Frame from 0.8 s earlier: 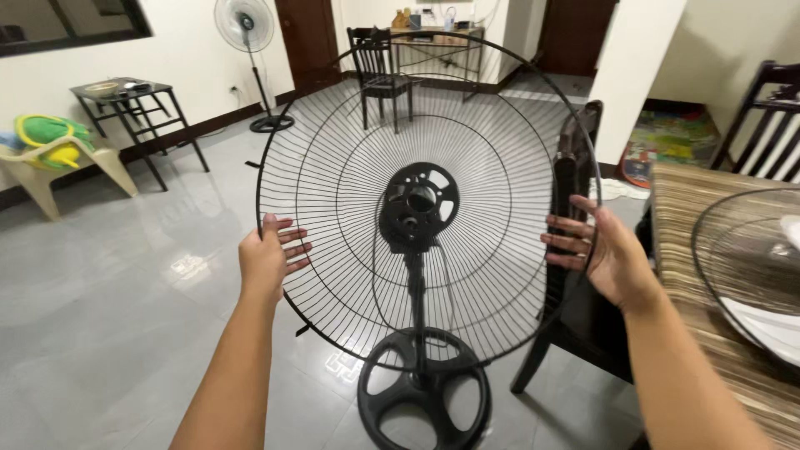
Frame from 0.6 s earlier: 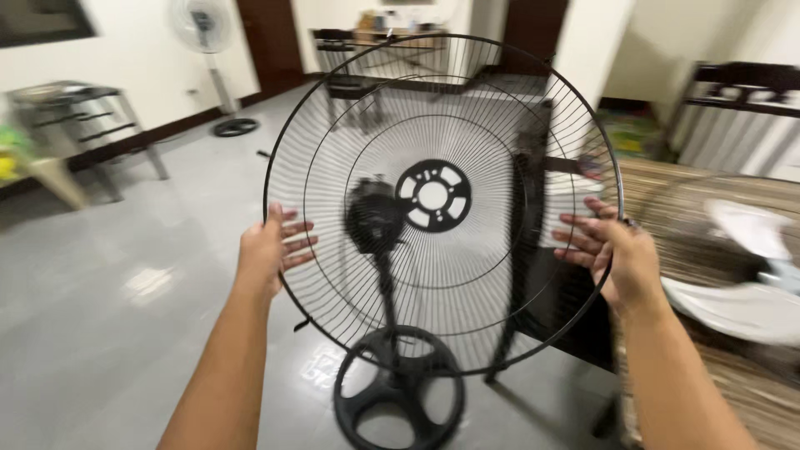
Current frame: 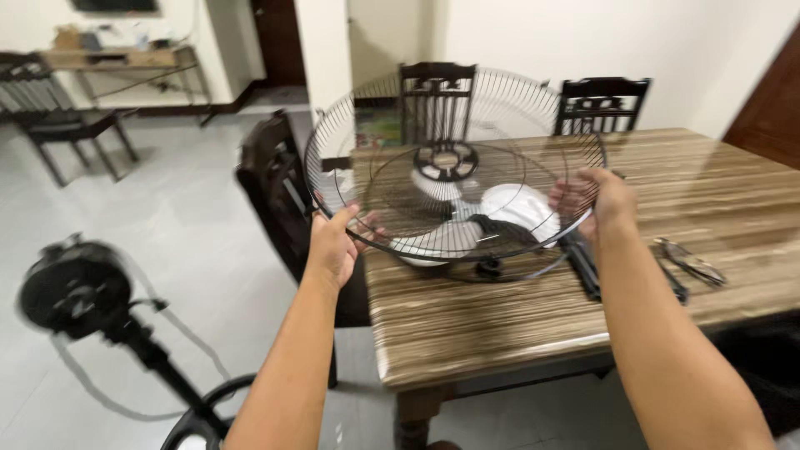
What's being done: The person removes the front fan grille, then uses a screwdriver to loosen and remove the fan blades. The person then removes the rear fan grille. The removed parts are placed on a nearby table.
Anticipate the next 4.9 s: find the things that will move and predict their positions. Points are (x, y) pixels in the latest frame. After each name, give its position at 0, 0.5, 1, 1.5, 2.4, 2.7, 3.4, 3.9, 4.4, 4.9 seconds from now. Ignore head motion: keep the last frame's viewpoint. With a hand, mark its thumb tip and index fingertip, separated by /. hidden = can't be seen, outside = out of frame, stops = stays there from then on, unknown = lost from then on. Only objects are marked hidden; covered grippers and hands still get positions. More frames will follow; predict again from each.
black wire rear fan grille: (446, 162) (477, 193) (470, 198) (472, 197) (471, 198) (466, 165) (94, 258) (57, 300) (70, 296) (77, 291)
left hand: (353, 203)/(352, 194) (393, 219)/(385, 214) (397, 227)/(399, 232) (403, 222)/(380, 232) (399, 238)/(393, 228) (387, 232)/(372, 209) outside outside outside outside
right hand: (588, 170)/(573, 175) (592, 205)/(578, 214) (580, 206)/(570, 217) (589, 209)/(621, 223) (556, 241)/(563, 238) (561, 227)/(569, 219) (295, 295)/(295, 274) (240, 306)/(239, 293) (231, 303)/(230, 294) (226, 299)/(226, 291)

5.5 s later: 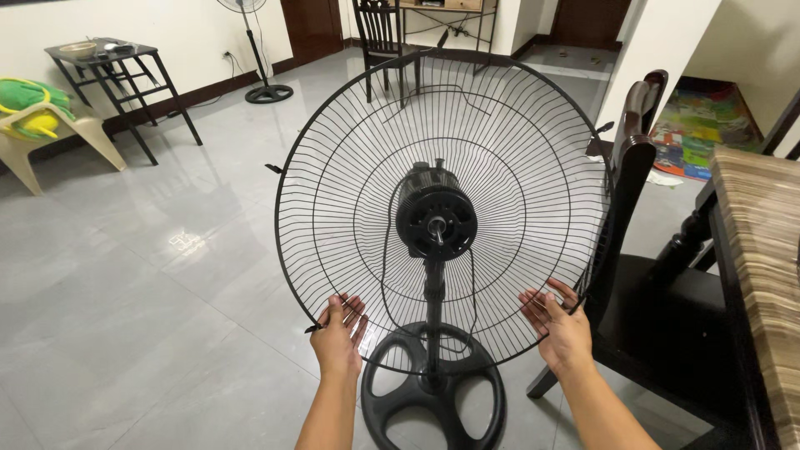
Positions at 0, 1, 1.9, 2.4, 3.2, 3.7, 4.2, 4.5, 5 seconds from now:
left hand: (333, 296)/(346, 298) (332, 295)/(345, 297) (332, 290)/(344, 292) (329, 289)/(342, 290) (328, 285)/(341, 286) (324, 278)/(339, 280) (324, 279)/(334, 285) (337, 308)/(308, 310) (430, 241)/(427, 200)
right hand: (550, 294)/(550, 283) (548, 291)/(548, 281) (543, 286)/(537, 279) (548, 283)/(540, 283) (432, 252)/(435, 218) stops

